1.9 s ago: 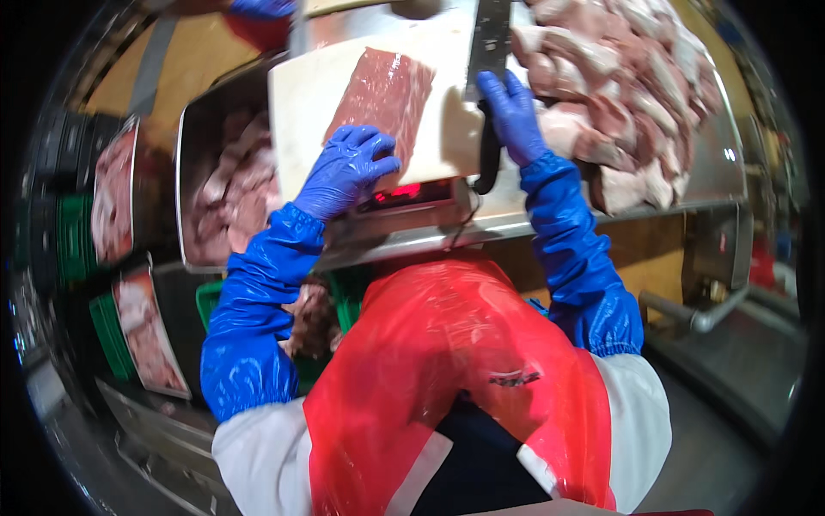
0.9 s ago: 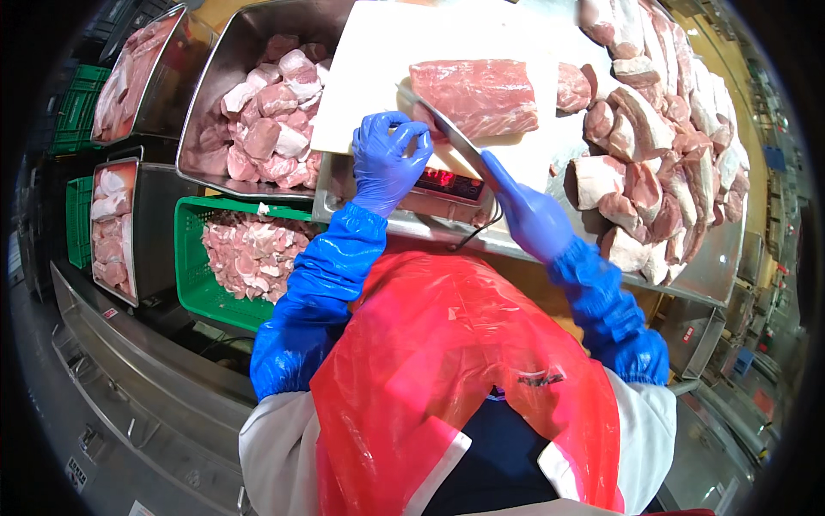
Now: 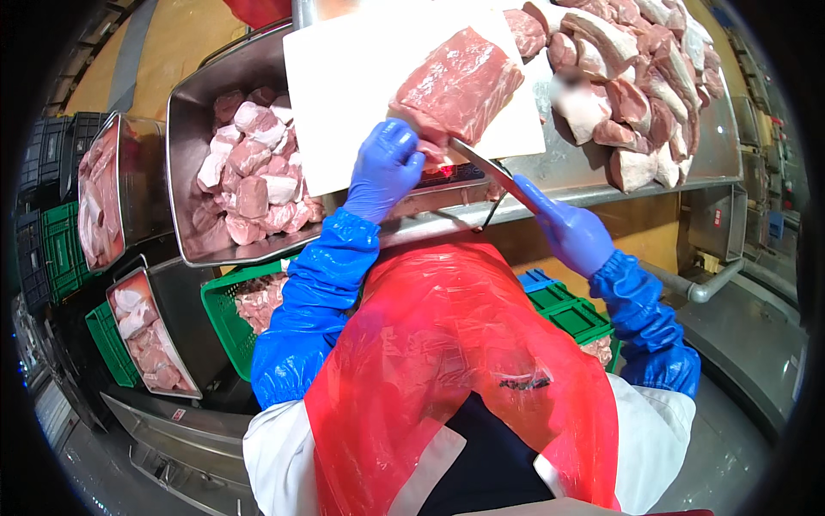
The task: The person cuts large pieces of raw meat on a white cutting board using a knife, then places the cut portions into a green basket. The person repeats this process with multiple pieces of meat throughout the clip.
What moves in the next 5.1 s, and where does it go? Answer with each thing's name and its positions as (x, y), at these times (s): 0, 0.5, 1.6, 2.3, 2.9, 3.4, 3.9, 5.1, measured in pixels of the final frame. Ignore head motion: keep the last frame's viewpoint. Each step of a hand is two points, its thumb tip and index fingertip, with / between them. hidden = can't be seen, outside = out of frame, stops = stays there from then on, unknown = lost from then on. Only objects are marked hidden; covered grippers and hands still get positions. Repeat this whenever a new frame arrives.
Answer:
large black-handled knife: (500, 177) (399, 68) (582, 108) (476, 44) (490, 179) (422, 165) (398, 132) (489, 184)
oblong pork loin piece: (458, 88) (466, 74) (430, 76) (412, 99) (407, 98) (418, 92) stops
thin pork trimming: (428, 144) (393, 118) hidden hidden hidden hidden hidden hidden
thin pork trimming: hidden hidden hidden hidden (374, 154) (372, 154) (228, 256) hidden
left hand: (414, 156)/(410, 149) (408, 163)/(404, 139) (481, 120)/(481, 86) (387, 151)/(358, 132) (379, 158)/(372, 152) (362, 158)/(356, 155) (253, 268)/(251, 262) (361, 140)/(346, 130)
right hand: (545, 218)/(521, 178) (410, 101)/(412, 48) (575, 137)/(589, 102) (472, 73)/(469, 37) (560, 210)/(527, 182) (483, 216)/(445, 170) (450, 182)/(425, 125) (550, 232)/(525, 182)

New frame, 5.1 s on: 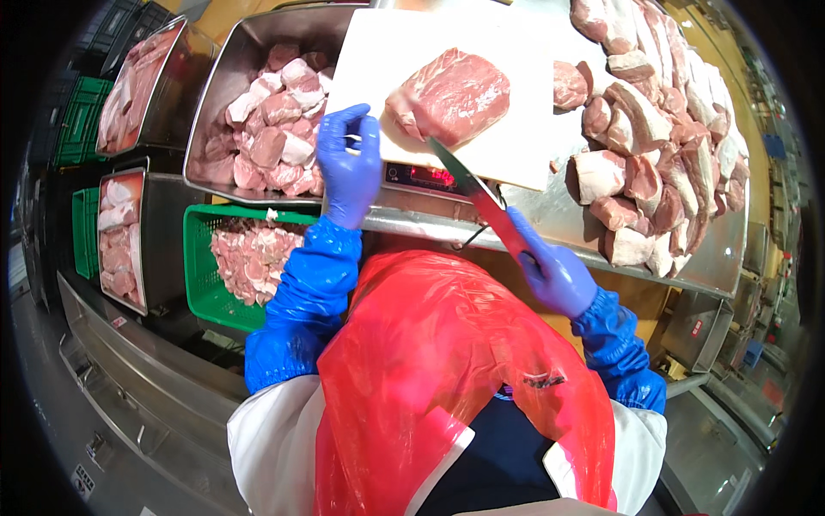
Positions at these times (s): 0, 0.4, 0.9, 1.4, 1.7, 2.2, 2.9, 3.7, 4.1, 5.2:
large black-handled knife: (482, 197) (409, 67) (440, 153) (501, 89) (456, 41) (562, 160) (652, 207) (667, 130) (610, 66) (525, 42)
oblong pork loin piece: (451, 98) (468, 87) (438, 92) (438, 92) (389, 79) hidden hidden hidden hidden hidden
round flat pork piece: (569, 85) (569, 85) (569, 85) (569, 85) (569, 85) (569, 85) (570, 82) (638, 133) (503, 58) (459, 99)
thin pork trimming: hidden (399, 100) (386, 117) (306, 284) hidden hidden hidden hidden hidden hidden
left hand: (381, 118)/(371, 105) (394, 107)/(389, 100) (369, 103)/(363, 105) (298, 271)/(295, 264) (343, 90)/(375, 84) (297, 213)/(293, 217) (567, 109)/(577, 76) (629, 107)/(631, 102) (485, 49)/(497, 44) (396, 107)/(381, 83)
right hand: (527, 262)/(517, 206) (413, 96)/(430, 54) (481, 222)/(457, 160) (510, 114)/(508, 70) (461, 36)/(471, 24) (546, 188)/(565, 166) (632, 231)/(643, 218) (642, 144)/(638, 130) (579, 90)/(592, 76) (520, 52)/(514, 57)

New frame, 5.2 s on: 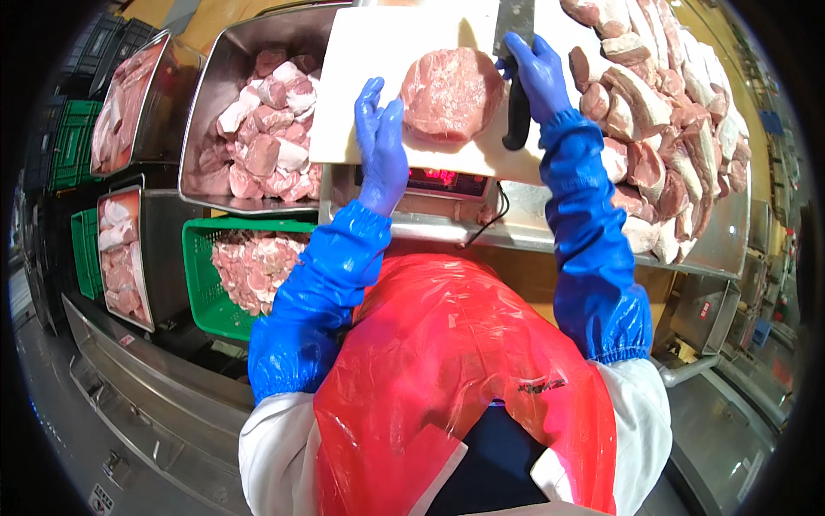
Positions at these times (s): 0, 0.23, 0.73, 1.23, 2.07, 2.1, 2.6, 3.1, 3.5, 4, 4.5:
large black-handled knife: (516, 32) (576, 111) (588, 193) (585, 183) (585, 187) (585, 186) (586, 182) (596, 181) (628, 109) (611, 113) (668, 9)
round flat pork piece: (451, 94) (451, 94) (451, 94) (451, 94) (451, 94) (451, 94) hidden hidden hidden (235, 110) (234, 109)
left hand: (386, 108)/(370, 84) (315, 150)/(315, 131) (309, 221)/(296, 217) (403, 275)/(398, 277) (427, 278)/(427, 282) (429, 278)/(429, 283) (425, 277)/(426, 278) (414, 272)/(411, 276) (264, 204)/(275, 208) (259, 117)/(237, 120) (247, 116)/(235, 123)
right hand: (512, 42)/(505, 49) (571, 132)/(562, 133) (577, 211)/(575, 216) (575, 211)/(571, 209) (573, 214)/(568, 211) (574, 215)/(569, 212) (577, 214)/(573, 211) (589, 208)/(584, 210) (624, 134)/(616, 143) (628, 113)/(620, 128) outside/(648, 16)

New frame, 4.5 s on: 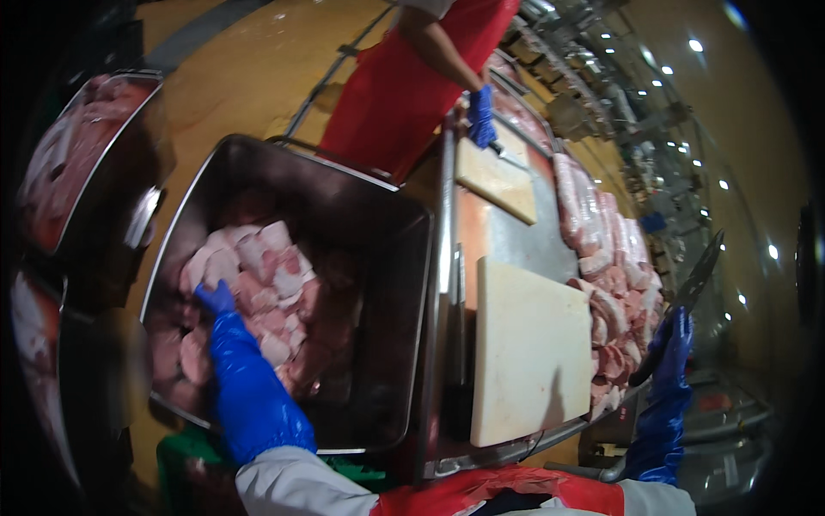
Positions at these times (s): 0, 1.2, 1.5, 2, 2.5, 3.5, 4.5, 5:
large black-handled knife: (683, 303) (631, 413) (571, 412) (552, 372) (569, 380) (604, 396) (586, 379) (662, 355)
round flat pork piece: (219, 270) (768, 343) (754, 317) (609, 392) (627, 416) hidden hidden hidden
left hand: (219, 274)/(199, 275) (753, 411)/(765, 346) (748, 419)/(761, 363) (647, 434)/(653, 384) (661, 444)/(673, 416) (600, 425)/(594, 418) (505, 472)/(494, 460) (635, 373)/(629, 359)
right hand: (685, 312)/(678, 319) (615, 425)/(611, 426) (562, 421)/(554, 423) (541, 385)/(544, 377) (663, 438)/(665, 419) (580, 450)/(583, 447) (537, 406)/(546, 379) (621, 377)/(627, 367)

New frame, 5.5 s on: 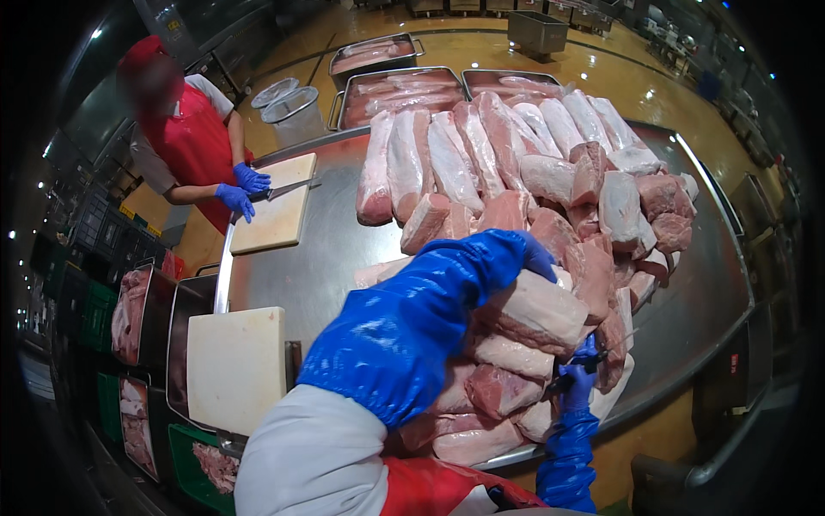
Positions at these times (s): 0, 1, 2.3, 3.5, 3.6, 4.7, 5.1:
large black-handled knife: (596, 353) (453, 326) (429, 294) (371, 442) (285, 457) (216, 310) (206, 398)
thick pork chunk: hidden hidden (463, 451) (375, 431) (301, 412) (237, 382) (240, 375)
small rectangular pork piece: hidden (323, 303) (277, 271) stops
left hand: (543, 288)/(549, 272) (375, 332)/(370, 287) (388, 449)/(381, 416) (359, 467)/(350, 428) (278, 455)/(273, 421) (227, 409)/(214, 381) (223, 364)/(219, 345)
right hand: (565, 368)/(574, 353) (423, 379)/(429, 364) (431, 341)/(439, 332) (402, 429)/(395, 402) (332, 431)/(330, 396) (260, 311)/(270, 310) (256, 402)/(262, 397)

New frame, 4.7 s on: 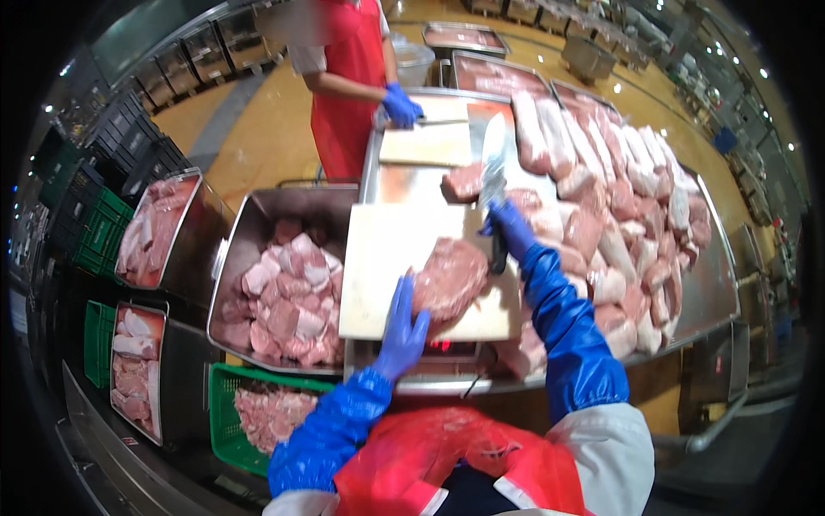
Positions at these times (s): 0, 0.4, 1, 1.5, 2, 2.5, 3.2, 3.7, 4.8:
large black-handled knife: (492, 187) (495, 266) (545, 270) (523, 263) (529, 239) (493, 265) (433, 275) (468, 279) (496, 263)
pork end slice: hidden hidden hidden hidden hidden hidden hidden (409, 308) (439, 322)
left hand: (430, 315)/(410, 281) (419, 262)/(410, 242) (364, 304)/(366, 300) (357, 302)/(362, 298) (399, 302)/(378, 280) (434, 243)/(436, 235) (419, 296)/(418, 292) (414, 315)/(412, 306) (447, 337)/(442, 309)
right hand: (493, 206)/(490, 210) (481, 299)/(481, 296) (532, 279)/(530, 272) (516, 275)/(513, 271) (517, 256)/(511, 252) (481, 295)/(477, 292) (470, 313)/(454, 275) (492, 332)/(488, 289) (498, 287)/(505, 251)

